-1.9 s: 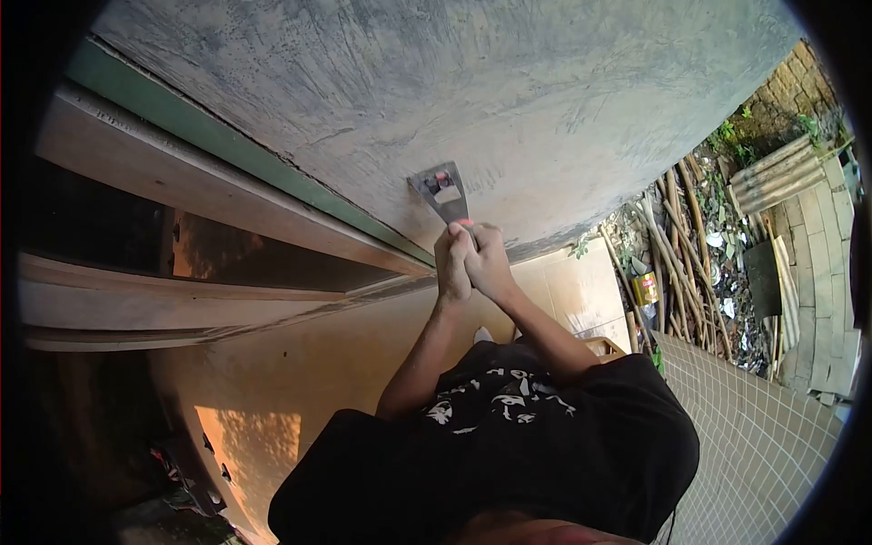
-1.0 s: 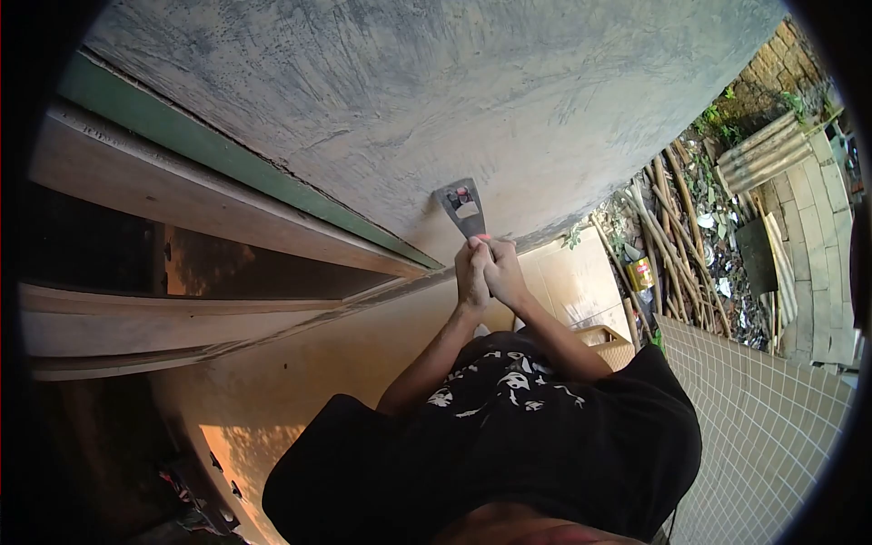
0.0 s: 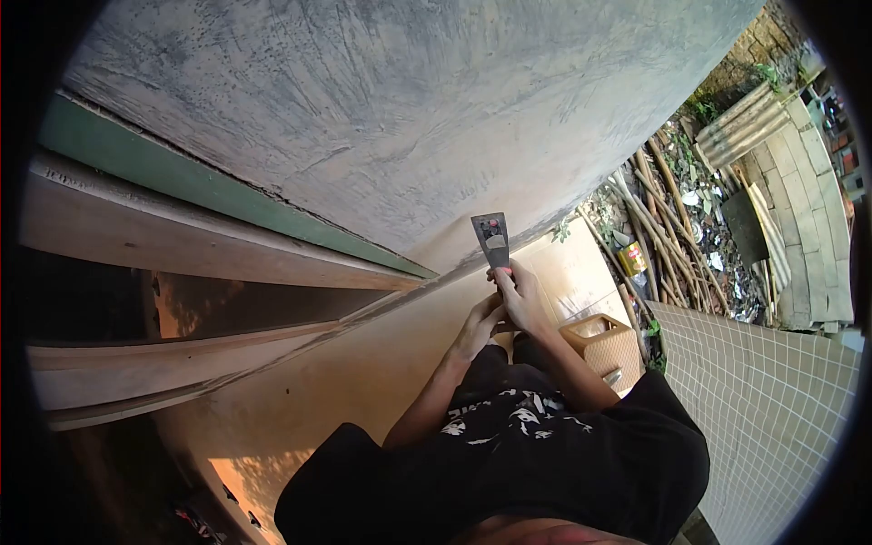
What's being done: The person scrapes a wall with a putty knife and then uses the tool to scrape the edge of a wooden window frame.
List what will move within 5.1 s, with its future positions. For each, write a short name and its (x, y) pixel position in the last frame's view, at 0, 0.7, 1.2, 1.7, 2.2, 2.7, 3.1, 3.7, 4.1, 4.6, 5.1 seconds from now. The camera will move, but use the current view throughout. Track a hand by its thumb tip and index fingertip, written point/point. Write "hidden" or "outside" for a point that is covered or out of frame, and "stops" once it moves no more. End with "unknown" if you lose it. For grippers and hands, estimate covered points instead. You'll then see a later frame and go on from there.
metal putty knife with red handle: (496, 248) (445, 250) (444, 244) (441, 240) (446, 243) (446, 239) (442, 233) (445, 234) (452, 237) stops
left hand: (496, 294)/(510, 288) (460, 296)/(472, 317) (455, 294)/(471, 316) (454, 293)/(475, 307) (456, 291)/(479, 308) (456, 287)/(481, 306) (457, 283)/(480, 303) (461, 281)/(483, 299) stops
right hand: (497, 270)/(494, 274) (434, 240)/(438, 248) (431, 239)/(438, 250) (427, 233)/(434, 248) (434, 235)/(441, 254) (433, 231)/(440, 252) (430, 226)/(438, 247) (431, 226)/(443, 247) (439, 230)/(449, 251) stops

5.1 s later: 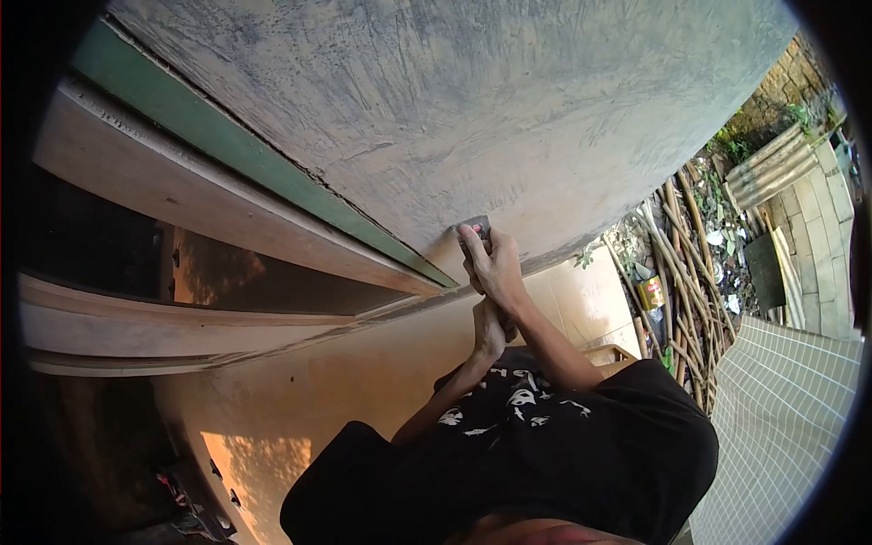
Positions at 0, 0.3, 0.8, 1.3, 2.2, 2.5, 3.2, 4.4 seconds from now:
metal putty knife with red handle: (478, 238) (482, 244) (483, 238) (492, 240) (504, 237) stops
left hand: (483, 290)/(503, 312) (484, 297)/(504, 315) (483, 291)/(504, 310) (491, 286)/(511, 308) (504, 285)/(522, 310) stops
right hand: (466, 230)/(472, 252) (470, 233)/(476, 256) (471, 229)/(476, 252) (481, 224)/(488, 248) (494, 223)/(497, 247) stops

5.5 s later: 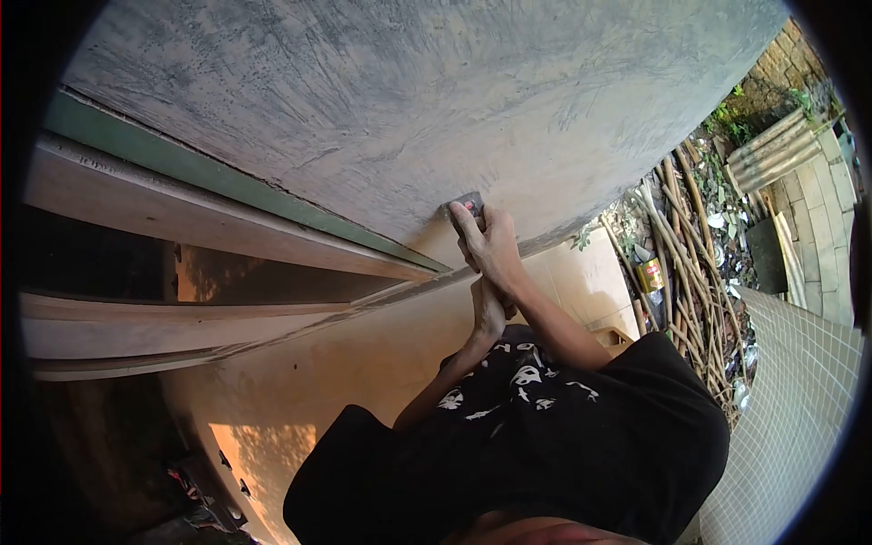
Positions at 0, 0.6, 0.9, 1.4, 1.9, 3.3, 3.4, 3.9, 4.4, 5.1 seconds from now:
metal putty knife with red handle: (471, 218) (480, 228) (472, 235) (470, 232) (461, 231) (474, 237) (471, 235) (469, 229) (478, 247) (424, 252)
left hand: (479, 271)/(500, 293) (485, 277)/(501, 301) (483, 282)/(496, 307) (480, 280)/(490, 309) (470, 274)/(493, 297) (484, 282)/(498, 305) (482, 279)/(496, 303) (479, 274)/(494, 298) (484, 290)/(494, 314) (437, 295)/(451, 318)
right hand: (458, 212)/(465, 237) (474, 224)/(474, 231) (466, 229)/(470, 241) (462, 224)/(469, 242) (449, 223)/(460, 248) (467, 230)/(474, 249) (466, 228)/(472, 247) (457, 221)/(467, 244) (466, 239)/(474, 259) (414, 247)/(421, 266)

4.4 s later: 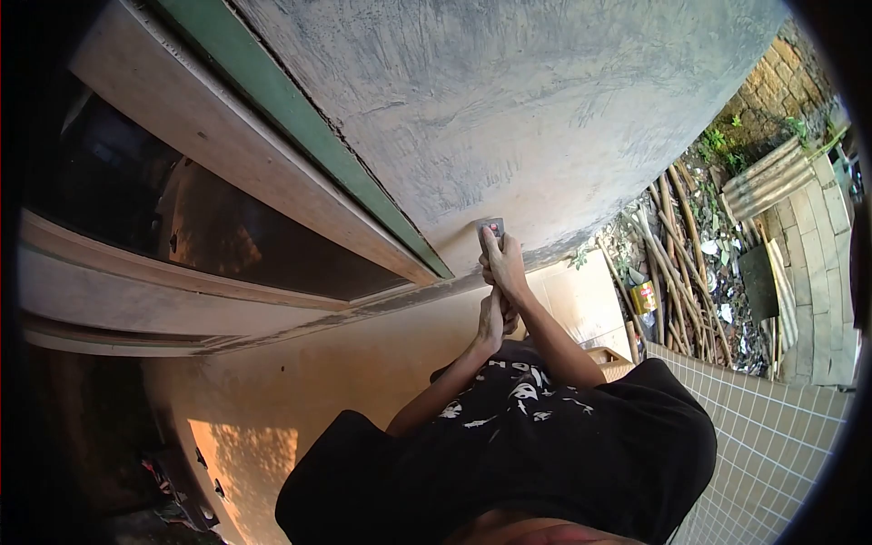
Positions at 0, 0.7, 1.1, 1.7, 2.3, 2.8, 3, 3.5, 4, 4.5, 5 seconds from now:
metal putty knife with red handle: (493, 238) (441, 239) (437, 222) (439, 238) (439, 239) (437, 237) (437, 238) (424, 209) (440, 240) stops
left hand: (495, 281)/(504, 305) (450, 283)/(462, 307) (439, 271)/(451, 300) (449, 283)/(461, 307) (444, 285)/(464, 304) (444, 285)/(463, 307) (442, 286)/(459, 310) (432, 261)/(450, 289) (444, 280)/(455, 306) (452, 285)/(465, 312) (435, 275)/(454, 300)
right hand: (483, 228)/(489, 248) (434, 230)/(439, 251) (426, 216)/(431, 236) (431, 232)/(437, 250) (429, 230)/(436, 252) (427, 227)/(433, 250) (427, 229)/(430, 250) (409, 200)/(418, 232) (429, 230)/(436, 254) (430, 229)/(435, 255) (425, 225)/(429, 250)

